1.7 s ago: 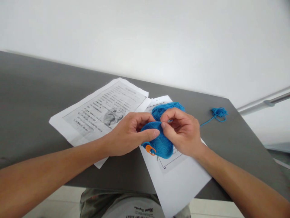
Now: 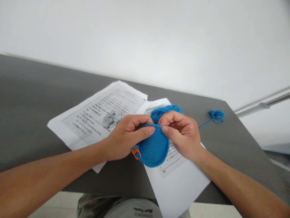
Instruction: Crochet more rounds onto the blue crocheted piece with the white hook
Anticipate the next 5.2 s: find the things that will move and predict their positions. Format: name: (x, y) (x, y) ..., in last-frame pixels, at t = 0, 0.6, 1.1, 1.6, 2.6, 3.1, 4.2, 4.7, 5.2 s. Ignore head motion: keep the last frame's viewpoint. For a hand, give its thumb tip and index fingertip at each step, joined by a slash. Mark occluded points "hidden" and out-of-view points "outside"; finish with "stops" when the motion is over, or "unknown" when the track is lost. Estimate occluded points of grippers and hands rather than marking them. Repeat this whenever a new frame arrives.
left hand: (157, 128)/(148, 137) (157, 129)/(148, 138) (157, 130)/(146, 139) (157, 131)/(145, 139) (157, 130)/(145, 138) (156, 131)/(147, 139) (156, 133)/(148, 141) stops

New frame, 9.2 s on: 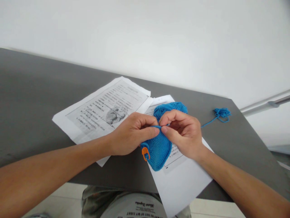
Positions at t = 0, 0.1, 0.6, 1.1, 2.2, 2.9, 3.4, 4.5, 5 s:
round blue crocheted piece with orange stitch marker: (158, 148) (158, 148) (158, 149) (158, 149) (158, 146) (159, 148) (159, 148) (159, 128) (158, 129)
left hand: (160, 132)/(149, 138) (160, 132)/(149, 139) (160, 132)/(148, 139) (160, 133)/(149, 140) (159, 133)/(147, 138) (159, 135)/(146, 139) (159, 134)/(147, 140) (158, 128)/(153, 130) (157, 124)/(152, 129)
right hand: (161, 128)/(163, 128) (161, 128)/(163, 128) (161, 128)/(162, 129) (159, 129)/(161, 130) (161, 128)/(163, 128) (162, 129)/(164, 130) (161, 130)/(163, 130) (170, 117)/(171, 119) (167, 117)/(170, 120)

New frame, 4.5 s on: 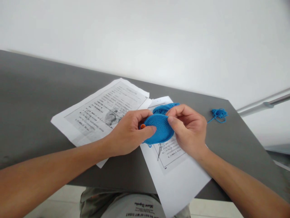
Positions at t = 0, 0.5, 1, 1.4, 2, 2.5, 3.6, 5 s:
round blue crocheted piece with orange stitch marker: (158, 129) (156, 129) (155, 131) (155, 131) (155, 133) (155, 133) (155, 134) (155, 136)
left hand: (157, 129)/(152, 131) (155, 125)/(151, 129) (155, 126)/(149, 132) (154, 127)/(149, 133) (155, 128)/(150, 133) (155, 129)/(150, 134) (154, 130)/(151, 134) (155, 133)/(149, 136)
right hand: (169, 118)/(169, 120) (166, 118)/(168, 121) (164, 121)/(167, 123) (163, 121)/(166, 122) (164, 123)/(166, 124) (164, 123)/(166, 124) (163, 124)/(166, 124) (163, 124)/(165, 126)

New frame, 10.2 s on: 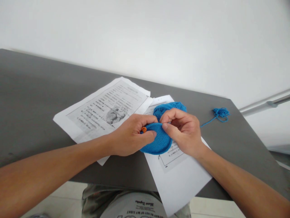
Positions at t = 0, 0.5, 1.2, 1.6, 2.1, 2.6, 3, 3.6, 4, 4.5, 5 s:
round blue crocheted piece with orange stitch marker: (156, 138) (157, 139) (157, 141) (157, 140) (157, 141) (158, 136) (156, 135) (155, 136) (155, 137) (156, 133) (158, 132)
left hand: (155, 135)/(148, 137) (155, 134)/(148, 137) (154, 136)/(147, 137) (153, 135)/(147, 137) (154, 136)/(147, 138) (157, 129)/(153, 133) (155, 124)/(154, 129) (156, 124)/(154, 130) (156, 125)/(154, 131) (153, 120)/(154, 121) (153, 119)/(147, 120)
right hand: (161, 125)/(164, 126) (161, 125)/(163, 125) (162, 126)/(163, 128) (161, 126)/(162, 127) (161, 127)/(162, 128) (164, 122)/(165, 124) (163, 123)/(165, 124) (162, 123)/(164, 124) (162, 124)/(164, 125) (164, 121)/(167, 124) (166, 119)/(167, 122)

